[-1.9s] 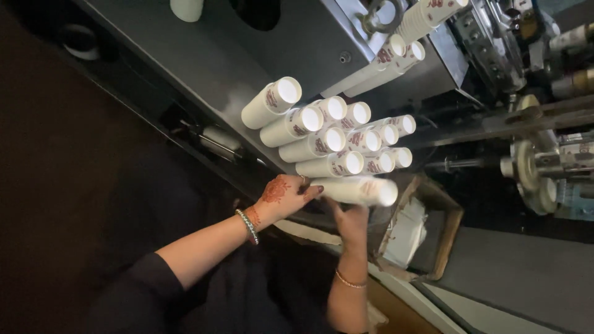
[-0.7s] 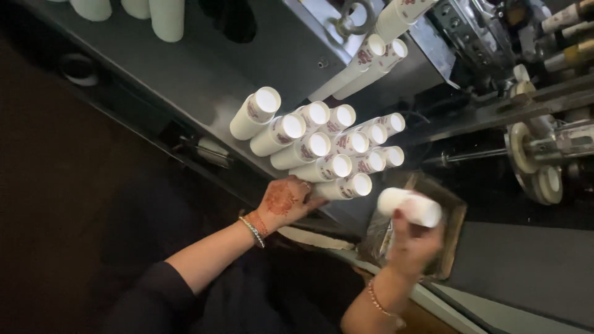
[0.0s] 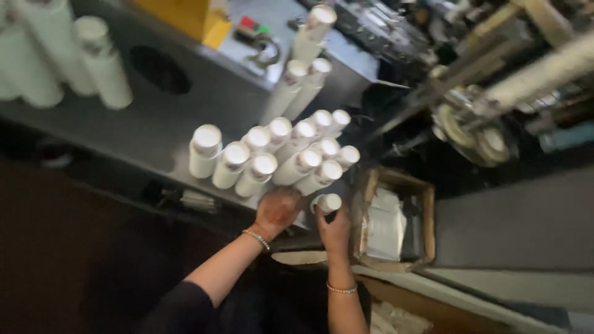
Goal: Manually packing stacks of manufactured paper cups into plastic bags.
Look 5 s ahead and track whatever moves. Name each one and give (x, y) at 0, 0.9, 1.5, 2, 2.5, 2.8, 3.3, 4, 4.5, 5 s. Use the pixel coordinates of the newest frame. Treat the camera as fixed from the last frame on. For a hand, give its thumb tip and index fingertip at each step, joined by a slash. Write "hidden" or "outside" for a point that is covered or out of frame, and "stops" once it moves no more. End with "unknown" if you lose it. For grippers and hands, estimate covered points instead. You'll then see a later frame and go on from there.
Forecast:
stack of paper cups: (297, 167) (301, 147) stops
short stack of paper cups: (326, 203) (335, 193) (335, 193) (335, 193) (335, 193) (335, 193) (335, 193) (335, 193) (335, 193) hidden
long stack of paper cups: (543, 74) (543, 74) outside outside (290, 214) (325, 179) (318, 176) (305, 165) (283, 175) (277, 169)
stack of paper cups: hidden hidden hidden hidden hidden hidden hidden hidden (356, 178) (296, 184)
left hand: (301, 203)/(297, 201) (307, 198)/(306, 197) (308, 199)/(307, 194) (306, 191)/(306, 188) (250, 170)/(266, 166) (278, 201)/(268, 183) (281, 200)/(274, 193) (279, 186)/(275, 193) (275, 191)/(271, 198) (277, 194)/(273, 198)
right hand: (319, 206)/(335, 200) (569, 78)/(590, 75) unknown

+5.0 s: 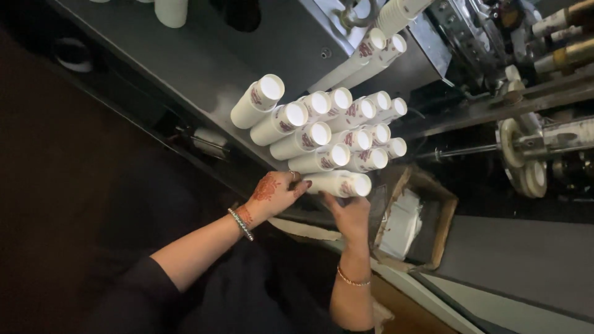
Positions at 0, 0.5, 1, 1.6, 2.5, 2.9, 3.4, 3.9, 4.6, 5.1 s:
long stack of paper cups: (320, 161) (320, 161) (320, 161) (340, 149) (341, 167) stops
stack of paper cups: (338, 184) (339, 182) (334, 182) (362, 182) stops
short stack of paper cups: hidden hidden (367, 182) (343, 200) (351, 204) (353, 203) (364, 199) (342, 180) (340, 168) (368, 186)
stack of paper cups: (171, 12) (171, 12) (171, 12) (171, 12) outside (224, 26) (299, 177) (319, 187) (308, 178) (302, 173)
left hand: (309, 184)/(300, 186) (318, 188)/(307, 191) (328, 192)/(314, 194) (330, 184)/(318, 177) (194, 13)/outside (229, 63)/(208, 39) (286, 183)/(288, 160) (300, 191)/(296, 183) (313, 178)/(306, 179) (292, 176)/(287, 180)
right hand: (326, 193)/(337, 184) (345, 198)/(357, 180) (363, 190)/(381, 174) (336, 202)/(357, 198) (341, 205)/(363, 199) (342, 204)/(363, 198) (357, 203)/(376, 189) (329, 188)/(348, 168) (323, 176)/(345, 154) (359, 191)/(381, 178)

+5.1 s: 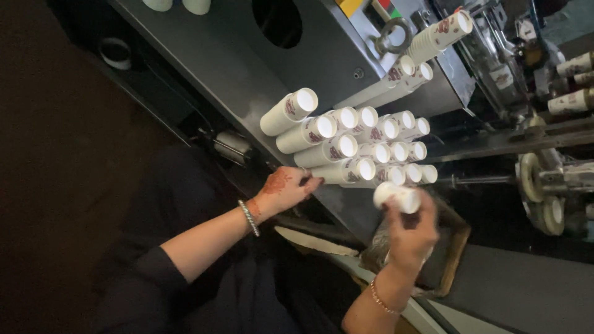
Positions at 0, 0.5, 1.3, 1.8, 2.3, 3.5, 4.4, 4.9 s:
short stack of paper cups: (396, 197) (371, 214) (376, 208) (406, 216) (456, 238) hidden hidden hidden
stack of paper cups: (343, 171) (352, 187) (352, 187) (352, 187) (352, 187) (352, 187) (364, 168) (380, 169)
tall stack of paper cups: (196, 6) (196, 6) outside (312, 165) (397, 226) (387, 210) (395, 228) (375, 189)
left hand: (322, 180)/(315, 184) (209, 22)/(209, 21) (255, 40)/(236, 26) (300, 189)/(292, 165) (363, 227)/(364, 206) (345, 210)/(331, 212) (336, 197)/(332, 196) (329, 189)/(320, 191)
right hand: (387, 200)/(409, 190) (363, 213)/(384, 208) (365, 208)/(385, 208) (392, 212)/(413, 205) (430, 240)/(457, 220) (362, 213)/(384, 197) (374, 224)/(395, 213) (355, 194)/(373, 178)

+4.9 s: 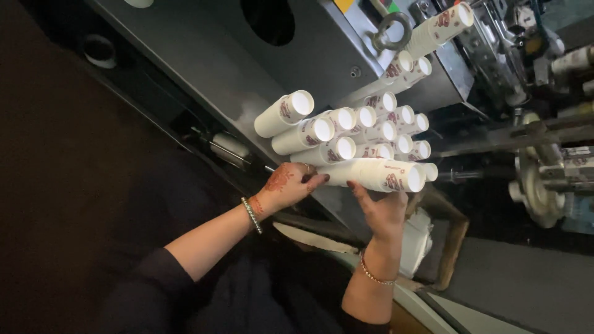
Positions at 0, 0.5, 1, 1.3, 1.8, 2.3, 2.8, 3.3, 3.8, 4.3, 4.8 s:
tall stack of paper cups: (369, 174) (370, 171) (338, 166) (323, 173) stops
tall stack of paper cups: outside outside outside outside outside (210, 6) (334, 191) (392, 229) (396, 202) (385, 201) (339, 192)
left hand: (325, 179)/(317, 182) (333, 182)/(322, 189) (311, 179)/(307, 177) (254, 124)/(253, 131) outside (219, 57)/(197, 34) (302, 213)/(310, 188) (339, 225)/(350, 212) (310, 212)/(314, 207) (334, 203)/(325, 206) (329, 205)/(320, 210)
right hand: (352, 182)/(369, 165) (348, 179)/(368, 161) (347, 204)/(368, 188) (332, 197)/(355, 183) (362, 199)/(372, 182) (358, 190)/(358, 178) (348, 212)/(354, 193) (359, 236)/(371, 217) (360, 201)/(381, 182) (346, 203)/(365, 186) (380, 207)/(400, 195)

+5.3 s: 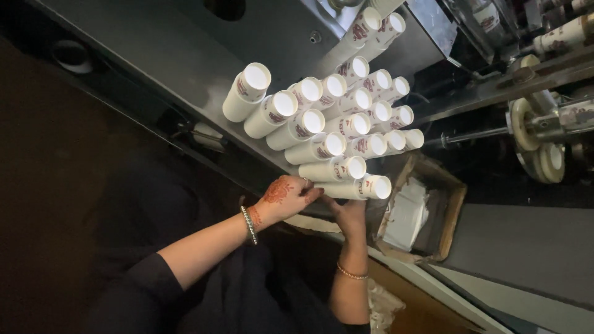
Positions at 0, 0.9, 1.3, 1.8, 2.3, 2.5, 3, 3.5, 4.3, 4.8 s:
stack of paper cups: (353, 187) (358, 184) (350, 186) (369, 183) (369, 183) (369, 183) (369, 183) (369, 183) (369, 183) (366, 192)
short stack of paper cups: hidden hidden (409, 210) (303, 188) (196, 73) (221, 67) stops
clear plastic bag: hidden hidden hidden hidden (421, 208) (442, 235) (376, 248) (394, 266) (387, 264) (412, 218)
left hand: (321, 193)/(307, 197) (345, 195)/(333, 198) (337, 204)/(324, 203) (287, 204)/(279, 189) (186, 81)/(161, 71) (213, 118)/(200, 114) (366, 236)/(364, 230) (356, 240)/(372, 239) (355, 242)/(359, 239) (355, 193)/(356, 193)
right hand: (321, 195)/(335, 180) (357, 189)/(375, 175) (404, 217)/(422, 204) (375, 221)/(374, 211) (420, 214)/(423, 210) (467, 248)/(472, 240) (394, 251)/(392, 248) (365, 241)/(366, 238) (364, 214)/(365, 213) (385, 181)/(388, 180)

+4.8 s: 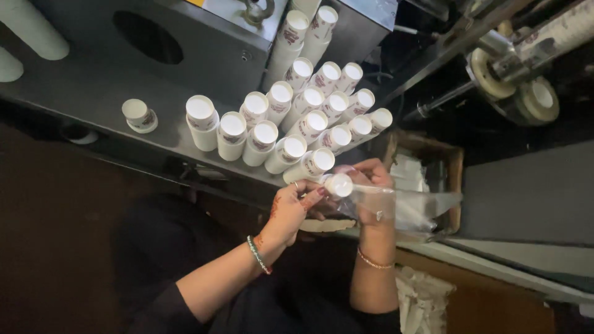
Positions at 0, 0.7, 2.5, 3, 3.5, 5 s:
stack of paper cups: (332, 186) (325, 268) hidden hidden hidden hidden
clear plastic bag: (385, 199) (325, 275) hidden hidden hidden hidden
left hand: (322, 190)/(324, 190) (331, 200)/(332, 194) (323, 210)/(319, 205) (350, 228)/(361, 210) (351, 211)/(341, 203) (336, 254)/(333, 249)
right hand: (349, 170)/(352, 168) (332, 225)/(333, 219) unknown

